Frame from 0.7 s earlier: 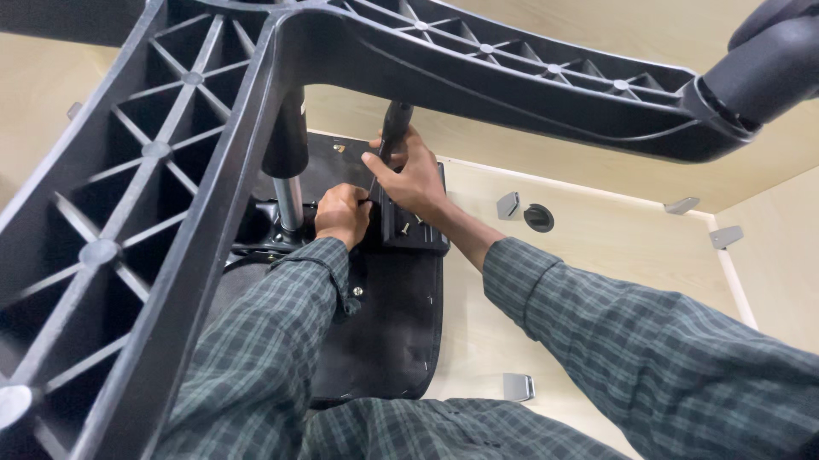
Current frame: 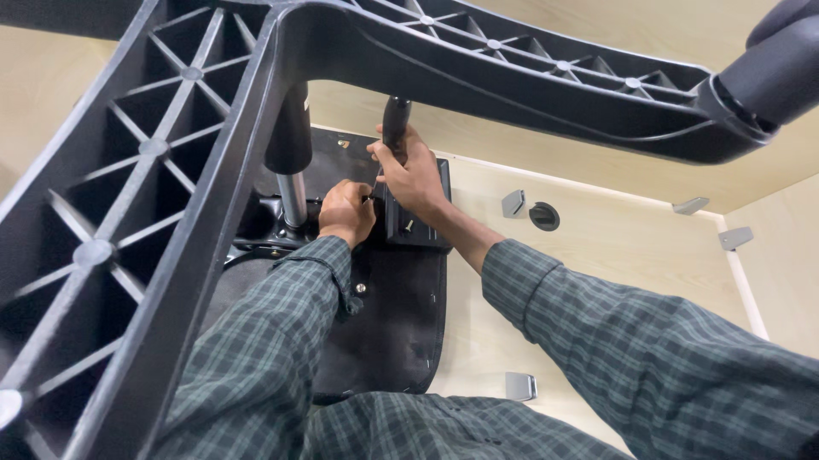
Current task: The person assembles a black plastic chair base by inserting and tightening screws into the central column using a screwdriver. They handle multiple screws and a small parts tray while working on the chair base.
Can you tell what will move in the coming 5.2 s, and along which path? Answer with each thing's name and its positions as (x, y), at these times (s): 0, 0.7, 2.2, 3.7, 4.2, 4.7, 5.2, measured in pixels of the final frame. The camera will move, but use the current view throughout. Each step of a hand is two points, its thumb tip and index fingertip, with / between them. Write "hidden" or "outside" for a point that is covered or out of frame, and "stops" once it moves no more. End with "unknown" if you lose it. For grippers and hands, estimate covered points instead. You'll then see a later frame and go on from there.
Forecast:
black-handled screwdriver: (392, 135) (393, 139) (365, 138) (370, 136) (367, 138) (376, 138) (377, 174)
right hand: (375, 144)/(382, 127) (379, 146)/(385, 128) (354, 156)/(369, 144) (360, 154)/(375, 146) (358, 157)/(376, 144) (364, 146)/(376, 139) (373, 199)/(374, 195)

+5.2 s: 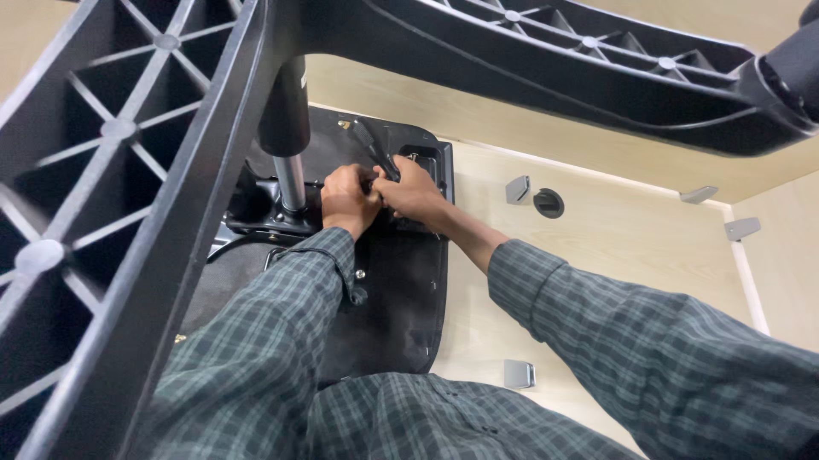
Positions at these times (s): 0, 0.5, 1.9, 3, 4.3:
black-handled screwdriver: (381, 156) (362, 168) (392, 145) (408, 133) (390, 117)
right hand: (376, 182)/(378, 178) (375, 187)/(378, 185) (393, 163)/(401, 167) (390, 142)/(397, 134) (373, 135)/(382, 112)

